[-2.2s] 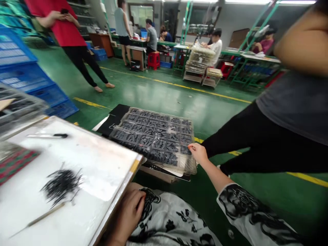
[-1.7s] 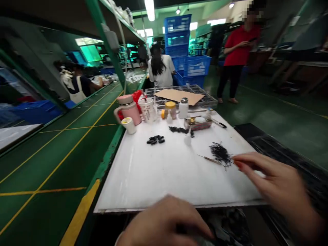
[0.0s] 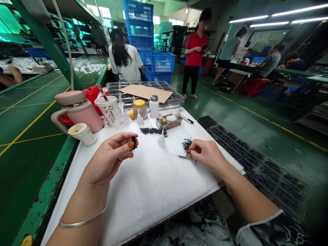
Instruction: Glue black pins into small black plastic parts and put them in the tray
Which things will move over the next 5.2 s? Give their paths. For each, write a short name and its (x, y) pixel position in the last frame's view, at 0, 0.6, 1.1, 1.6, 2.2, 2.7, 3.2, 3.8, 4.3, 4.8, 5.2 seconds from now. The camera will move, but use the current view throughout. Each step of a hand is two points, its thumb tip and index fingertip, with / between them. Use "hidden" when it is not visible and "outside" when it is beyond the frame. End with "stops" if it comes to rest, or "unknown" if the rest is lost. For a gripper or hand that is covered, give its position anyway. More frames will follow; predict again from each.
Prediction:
small black plastic part: (134, 142) (143, 151) (147, 152) (148, 152) (144, 149) (147, 150) (147, 150) (141, 144) (143, 144) (146, 147) (147, 148)
white glue squeeze bottle: (161, 141) (161, 141) (161, 141) (161, 141) (161, 141) (161, 141) (161, 141) (161, 140) (164, 141) (161, 147) (161, 150)
left hand: (135, 144)/(135, 136) (144, 151)/(147, 145) (148, 151)/(150, 146) (149, 152)/(149, 148) (147, 151)/(146, 147) (149, 152)/(147, 148) (149, 153)/(149, 146) (143, 146)/(141, 144) (146, 147)/(142, 142) (147, 150)/(143, 149) (147, 152)/(144, 150)
right hand: (192, 152)/(190, 153) (155, 143)/(151, 146) (153, 147)/(147, 145) (151, 148)/(153, 150) (154, 149)/(151, 151) (154, 152)/(152, 157) (152, 153)/(153, 156) (160, 136)/(161, 137) (154, 141)/(156, 139) (147, 151)/(149, 152) (147, 154)/(151, 157)

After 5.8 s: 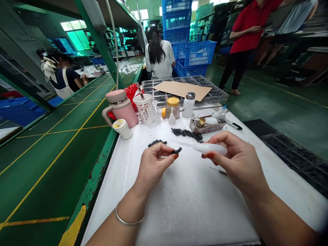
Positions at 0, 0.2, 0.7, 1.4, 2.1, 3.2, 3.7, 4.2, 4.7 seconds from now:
small black plastic part: (177, 151) (177, 152) (177, 152) (177, 153) (177, 153) (186, 164) (187, 156) (185, 160) (184, 160)
white glue squeeze bottle: (209, 148) (215, 149) (213, 149) (213, 150) (213, 151) (196, 160) (206, 151) (204, 156) (200, 158)
left hand: (180, 154)/(174, 153) (180, 155)/(174, 154) (179, 155)/(175, 155) (179, 156)/(175, 155) (179, 156)/(175, 155) (186, 164)/(185, 162) (189, 160)/(187, 159) (189, 165)/(184, 167) (188, 166)/(184, 169)
right hand: (204, 150)/(208, 145) (206, 151)/(210, 146) (206, 150)/(209, 148) (207, 153)/(210, 149) (205, 153)/(209, 149) (188, 155)/(187, 161) (189, 155)/(193, 151) (187, 159)/(190, 163) (185, 160)/(188, 166)

